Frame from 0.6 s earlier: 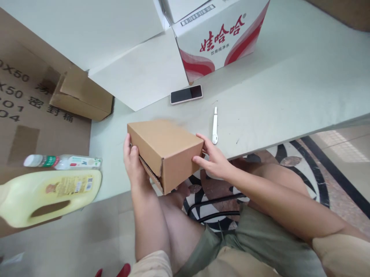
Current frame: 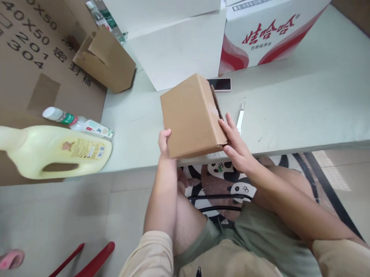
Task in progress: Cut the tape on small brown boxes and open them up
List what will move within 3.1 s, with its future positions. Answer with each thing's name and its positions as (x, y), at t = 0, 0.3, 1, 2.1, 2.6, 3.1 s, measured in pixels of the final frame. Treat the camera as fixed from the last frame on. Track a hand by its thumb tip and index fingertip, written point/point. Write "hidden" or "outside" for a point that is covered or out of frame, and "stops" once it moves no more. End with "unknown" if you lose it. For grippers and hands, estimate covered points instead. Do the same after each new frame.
small brown cardboard box: (192, 117) (204, 112) outside (246, 146) (237, 154) (235, 127)
left hand: (168, 128)/(177, 122) (186, 129)/(193, 115) (209, 134)/(204, 113) (203, 135)/(206, 133) (196, 132)/(195, 135) (190, 127)/(195, 128)
right hand: (221, 148)/(218, 120) (232, 145)/(240, 121) outside (296, 164)/(293, 142) (268, 183)/(277, 152) unknown

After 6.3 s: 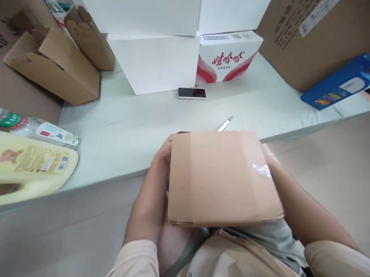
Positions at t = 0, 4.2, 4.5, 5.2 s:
small brown cardboard box: (57, 68) (57, 68) (57, 68) (151, 124)
left hand: (192, 143)/(190, 139) (154, 129)/(161, 134) (137, 129)/(144, 132) (87, 142)/(85, 134)
right hand: (236, 143)/(238, 142) (161, 99)/(160, 98) unknown

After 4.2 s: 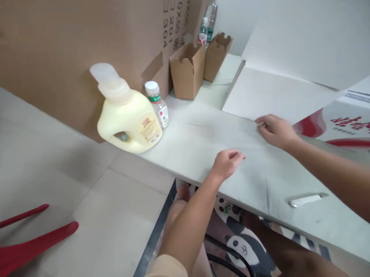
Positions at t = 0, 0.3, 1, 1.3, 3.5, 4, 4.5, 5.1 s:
small brown cardboard box: (187, 71) (187, 71) (237, 145) (283, 174) (295, 161) (292, 166) (292, 167) (301, 171)
white utility knife: (308, 200) (308, 200) (308, 200) (308, 200) (308, 200) (308, 200) (311, 192) outside
left hand: (243, 155)/(244, 161) (234, 147)/(234, 153) (197, 137)/(195, 128) (249, 149)/(250, 148) (259, 166)/(254, 177) (277, 159)/(281, 152) (277, 158)/(281, 152) (284, 163)/(287, 156)

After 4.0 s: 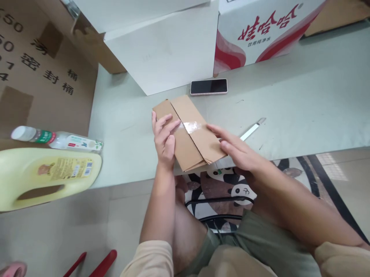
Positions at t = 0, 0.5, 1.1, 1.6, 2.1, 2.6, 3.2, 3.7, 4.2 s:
small brown cardboard box: (190, 132) (191, 132) (199, 132) (201, 133) (202, 132) (204, 132) (204, 132) (198, 131) (196, 122)
white utility knife: (251, 130) (244, 132) (263, 123) (229, 150) (223, 152) (258, 164) (242, 123) (249, 112) (249, 112)
left hand: (171, 136)/(180, 122) (170, 135)/(181, 122) (179, 135)/(190, 121) (191, 137)/(199, 122) (191, 136)/(199, 122) (188, 136)/(196, 122) (181, 138)/(192, 123) (175, 138)/(183, 123) unknown
right hand: (218, 140)/(206, 127) (237, 137)/(240, 139) (252, 119)/(253, 122) (218, 144)/(215, 137) (214, 146)/(210, 142) (236, 150)/(233, 148) (237, 133)/(243, 114) (238, 132)/(241, 115) (231, 138)/(218, 130)

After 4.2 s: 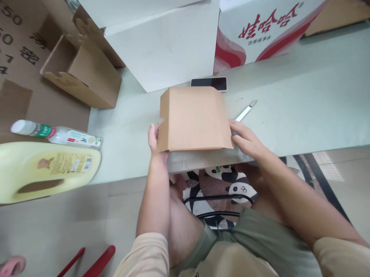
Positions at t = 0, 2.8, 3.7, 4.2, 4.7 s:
small brown cardboard box: (195, 119) (191, 117) (204, 116) (260, 114) outside
right hand: (229, 136)/(217, 128) (264, 101)/(251, 109) (242, 121)/(237, 125) (307, 141)/(306, 146) outside/(358, 71)

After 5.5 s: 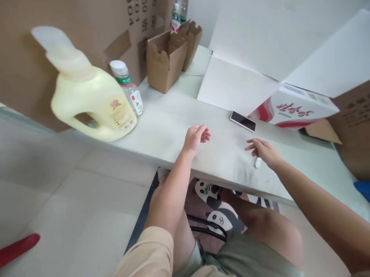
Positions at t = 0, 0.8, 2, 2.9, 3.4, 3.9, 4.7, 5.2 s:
small brown cardboard box: (166, 60) (168, 64) (236, 146) (229, 124) (240, 137) (229, 142) (221, 146) (223, 146)
white utility knife: (258, 161) (258, 161) (258, 161) (258, 161) (258, 161) (258, 161) (256, 154) (295, 158)
left hand: (208, 124)/(207, 130) (188, 113)/(191, 122) (231, 128)/(230, 134) (211, 122)/(212, 125) (225, 137)/(221, 147) (234, 136)/(229, 125) (231, 134)/(230, 128) (229, 135)/(231, 128)
right hand: (250, 140)/(246, 144) (172, 72)/(166, 71) (279, 151)/(270, 145) (273, 158)/(259, 138) (283, 162)/(275, 141) (262, 160)/(252, 148) (256, 160)/(258, 157) (286, 150)/(279, 149)

